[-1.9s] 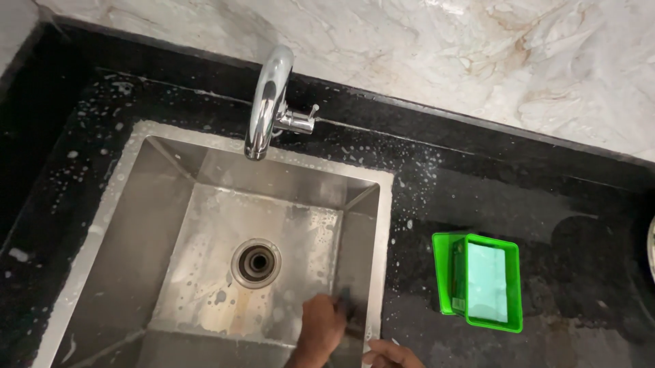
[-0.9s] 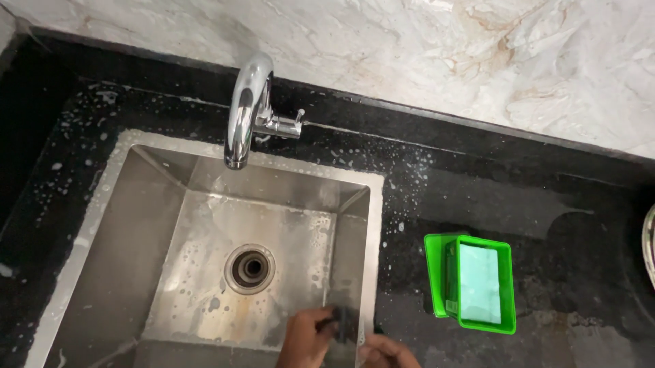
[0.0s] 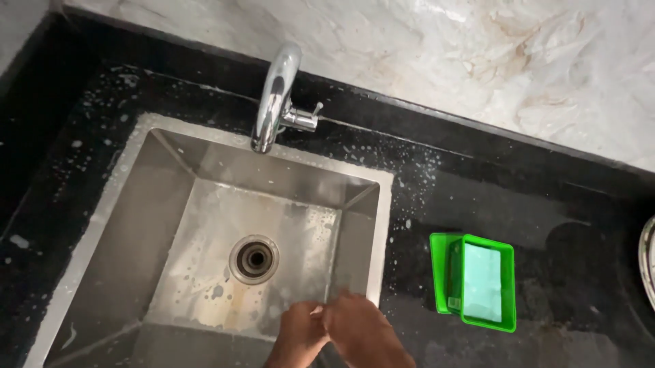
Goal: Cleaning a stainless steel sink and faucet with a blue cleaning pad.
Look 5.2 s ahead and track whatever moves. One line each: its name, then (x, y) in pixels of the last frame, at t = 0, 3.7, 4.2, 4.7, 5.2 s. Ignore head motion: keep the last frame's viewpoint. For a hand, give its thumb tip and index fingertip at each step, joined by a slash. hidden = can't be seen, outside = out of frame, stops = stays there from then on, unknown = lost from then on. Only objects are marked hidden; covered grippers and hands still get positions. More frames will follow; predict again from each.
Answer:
left hand: (339, 324)/(328, 319) (227, 314)/(224, 310) (229, 319)/(225, 317) (232, 314)/(227, 313) (229, 327)/(224, 330)

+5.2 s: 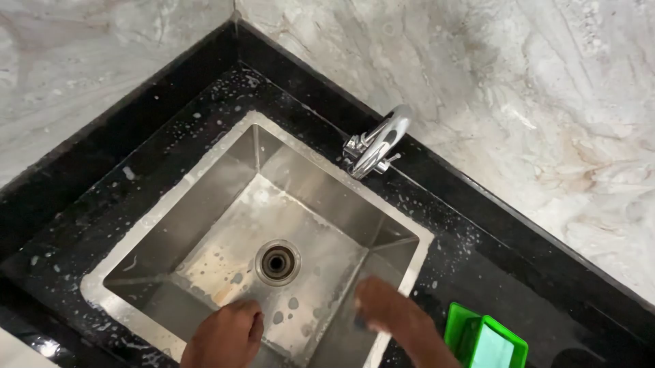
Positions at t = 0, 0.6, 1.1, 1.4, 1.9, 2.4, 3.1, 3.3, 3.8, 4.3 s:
blue cleaning pad: (361, 320) (354, 321) (358, 316) (360, 312) (364, 307) (368, 280) (393, 285) (393, 287) (418, 223) (401, 239)
left hand: (259, 323)/(253, 324) (257, 314)/(253, 307) (262, 313)/(256, 310) (260, 318)/(255, 312) (253, 315)/(247, 310) (257, 313)/(252, 307) (251, 323)/(246, 319) (245, 323)/(243, 318) (256, 322)/(251, 317) (253, 324)/(249, 320)
right hand: (359, 329)/(358, 329) (356, 299)/(351, 298) (348, 295)/(346, 290) (358, 287)/(355, 282) (359, 296)/(356, 290) (380, 297)/(371, 286) (404, 301)/(399, 279) (407, 296)/(402, 284) (430, 242)/(426, 227) (385, 259)/(384, 255)

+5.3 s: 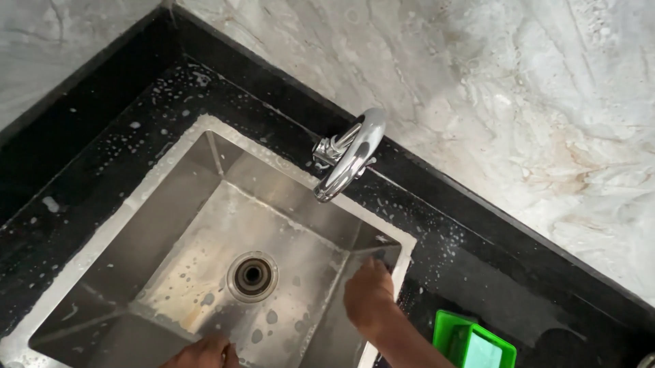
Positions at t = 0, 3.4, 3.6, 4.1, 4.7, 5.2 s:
blue cleaning pad: (384, 266) (372, 227) (369, 218) (366, 210) (389, 195) (347, 178)
left hand: (227, 349)/(222, 344) (195, 269)/(204, 254) (194, 209)/(206, 191) (207, 194)/(220, 170) (212, 192)/(215, 174) (208, 187)/(214, 173)
right hand: (354, 298)/(361, 282) (381, 247)/(380, 224) (377, 240)/(376, 220) (369, 225)/(363, 208) (351, 220)/(362, 204) (355, 187)/(375, 176)

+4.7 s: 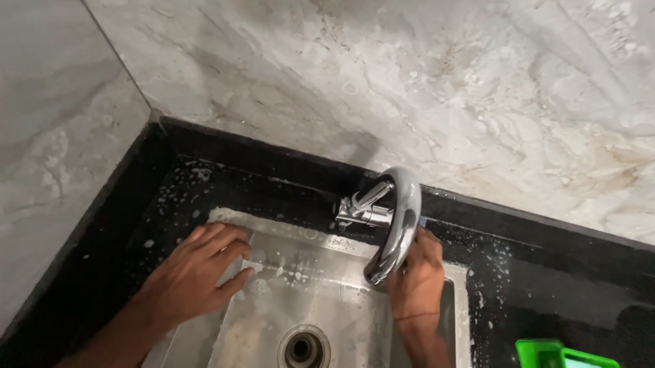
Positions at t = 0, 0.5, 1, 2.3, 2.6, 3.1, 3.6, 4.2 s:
blue cleaning pad: (421, 223) (379, 224) (380, 216) (429, 150) (409, 180) (357, 215) (377, 206) (414, 188)
left hand: (246, 276)/(244, 256) (241, 271)/(242, 255) (244, 272)/(241, 258) (251, 270)/(245, 245) (380, 178)/(377, 135) (351, 202)/(353, 197) (366, 210)/(372, 191) (379, 196)/(389, 168)
right hand: (391, 258)/(396, 239) (390, 231)/(406, 215) (392, 219)/(408, 209) (446, 150)/(441, 139) (431, 182)/(417, 152) (503, 294)/(489, 254) (449, 289)/(439, 265) (445, 241)/(434, 226)

